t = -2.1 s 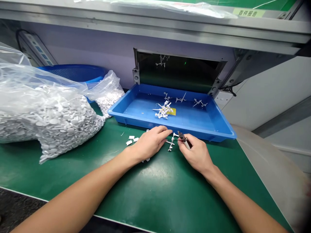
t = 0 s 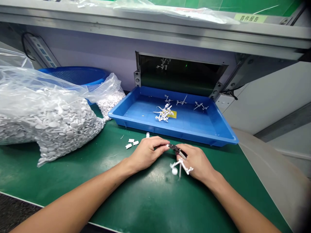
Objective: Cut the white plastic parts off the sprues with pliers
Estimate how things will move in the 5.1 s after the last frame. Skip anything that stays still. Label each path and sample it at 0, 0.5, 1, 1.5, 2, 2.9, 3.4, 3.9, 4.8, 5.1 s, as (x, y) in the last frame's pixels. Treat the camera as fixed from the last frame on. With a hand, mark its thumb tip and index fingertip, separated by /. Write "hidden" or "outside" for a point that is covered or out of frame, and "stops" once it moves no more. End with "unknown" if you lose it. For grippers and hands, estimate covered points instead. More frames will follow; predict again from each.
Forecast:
small cutting pliers: (178, 150) (189, 188) (178, 166) (199, 137) (193, 139) (188, 145) (184, 149) (183, 151) (230, 150) (233, 137)
white plastic sprue: (181, 166) (171, 208) (164, 184) (181, 153) (178, 150) (170, 130) (171, 133) (170, 136) (242, 122) hidden
left hand: (169, 148)/(173, 146) (149, 133)/(151, 130) outside (175, 151)/(182, 148) (180, 150)/(174, 150) (176, 146)/(174, 140) (177, 148)/(176, 144) (176, 151)/(174, 147) (170, 142)/(172, 137) (103, 73)/(105, 73)
right hand: (180, 155)/(176, 153) (185, 201)/(171, 182) (164, 175)/(165, 173) (189, 144)/(189, 139) (184, 145)/(182, 145) (185, 148)/(183, 146) (185, 154)/(180, 148) (184, 155)/(180, 153) (231, 131)/(229, 131) (229, 132)/(227, 127)

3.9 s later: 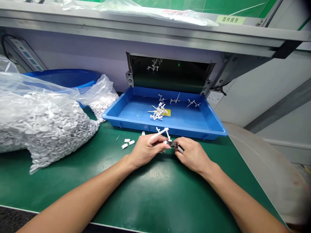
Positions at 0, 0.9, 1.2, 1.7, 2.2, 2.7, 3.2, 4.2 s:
small cutting pliers: (176, 146) (217, 141) (220, 130) (184, 142) (173, 146) (175, 147) (175, 145) (176, 147)
white plastic sprue: (163, 133) (226, 115) hidden hidden hidden hidden hidden hidden
white plastic sprue: hidden hidden hidden (158, 111) (170, 101) (160, 103) (173, 129) (168, 132)
left hand: (169, 146)/(168, 144) (163, 138)/(165, 133) (92, 75)/(94, 75) (147, 104)/(148, 103) (166, 92)/(165, 94) (159, 113)/(158, 112) (168, 141)/(169, 137) (167, 143)/(170, 140)
right hand: (178, 150)/(174, 148) (218, 124)/(216, 124) (216, 125)/(215, 121) (177, 144)/(175, 138) (175, 152)/(169, 145) (175, 150)/(169, 143) (177, 149)/(170, 142) (175, 150)/(175, 154)

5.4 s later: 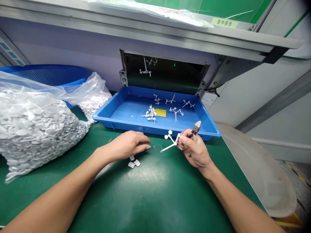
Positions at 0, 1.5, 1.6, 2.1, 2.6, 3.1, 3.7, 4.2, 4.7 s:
small cutting pliers: (195, 131) (173, 148) (172, 149) (176, 141) (179, 140) (183, 139) (168, 155) (172, 162) (171, 147)
white plastic sprue: (172, 142) (168, 152) (167, 154) (154, 186) (157, 164) (159, 145) (161, 133) (159, 136) (157, 131)
left hand: (150, 145)/(152, 145) (162, 147)/(166, 142) (162, 148)/(166, 143) (158, 140)/(161, 135) outside (155, 155)/(155, 155) (163, 144)/(162, 145) (161, 148)/(157, 145) (163, 146)/(163, 141)
right hand: (182, 137)/(184, 140) (171, 152)/(166, 145) (171, 152)/(167, 149) (175, 148)/(172, 146) unknown

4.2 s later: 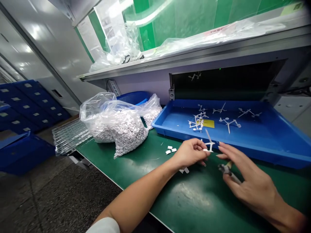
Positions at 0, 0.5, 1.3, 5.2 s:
small cutting pliers: (228, 172) (225, 157) (225, 158) hidden
left hand: (213, 154)/(208, 151) (216, 152)/(215, 148) (214, 153)/(217, 151) (154, 99)/(158, 98)
right hand: (225, 168)/(218, 151) (229, 163)/(222, 157) (229, 163)/(224, 160) unknown

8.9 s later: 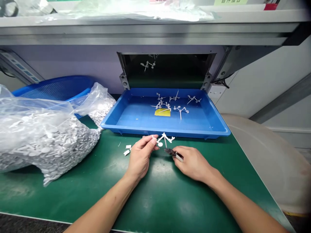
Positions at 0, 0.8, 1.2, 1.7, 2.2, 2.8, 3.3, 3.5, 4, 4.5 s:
small cutting pliers: (174, 153) (175, 152) (175, 154) (183, 146) (160, 157) (165, 160) (160, 165) (161, 166) (170, 155) (173, 154)
white plastic sprue: (165, 138) (170, 138) (171, 140) (172, 144) (172, 144) (159, 141) (158, 141) (160, 143) (152, 138) (161, 138)
left hand: (156, 139)/(156, 137) (163, 145)/(164, 145) (163, 147)/(165, 146) (163, 144)/(165, 144) (74, 83)/(74, 83) (159, 145)/(158, 150) (163, 152)/(158, 153) (164, 152)/(162, 152) (156, 146)/(155, 144) (161, 150)/(159, 149)
right hand: (177, 158)/(174, 158) (176, 156)/(170, 151) (177, 156)/(172, 153) (180, 149)/(175, 146) (167, 161)/(157, 150) (170, 162)/(161, 147) (167, 162)/(161, 155) (167, 163)/(161, 157) (174, 160)/(167, 153) (174, 158)/(168, 151)

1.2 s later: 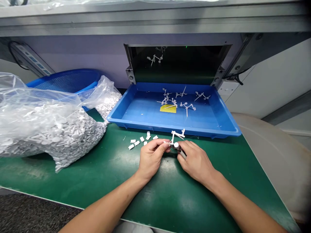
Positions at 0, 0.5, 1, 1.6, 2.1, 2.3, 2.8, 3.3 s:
small cutting pliers: (180, 150) (188, 143) (164, 152) (169, 156) (163, 160) (164, 162) (174, 152) (177, 150)
white plastic sprue: (176, 137) (177, 141) (177, 141) (164, 137) (163, 136) (165, 138) (156, 133) (166, 134)
left hand: (168, 142)/(170, 142) (168, 140)/(169, 140) (80, 73)/(80, 73) (164, 141)/(162, 145) (168, 147)/(163, 148) (169, 148)/(166, 148) (161, 141)/(160, 139) (166, 146)/(164, 145)
right hand: (181, 153)/(176, 149) (185, 146)/(180, 142) (171, 157)/(161, 145) (174, 158)/(166, 143) (171, 158)/(165, 151) (171, 159)/(165, 152) (178, 156)/(172, 149) (179, 154)/(172, 147)

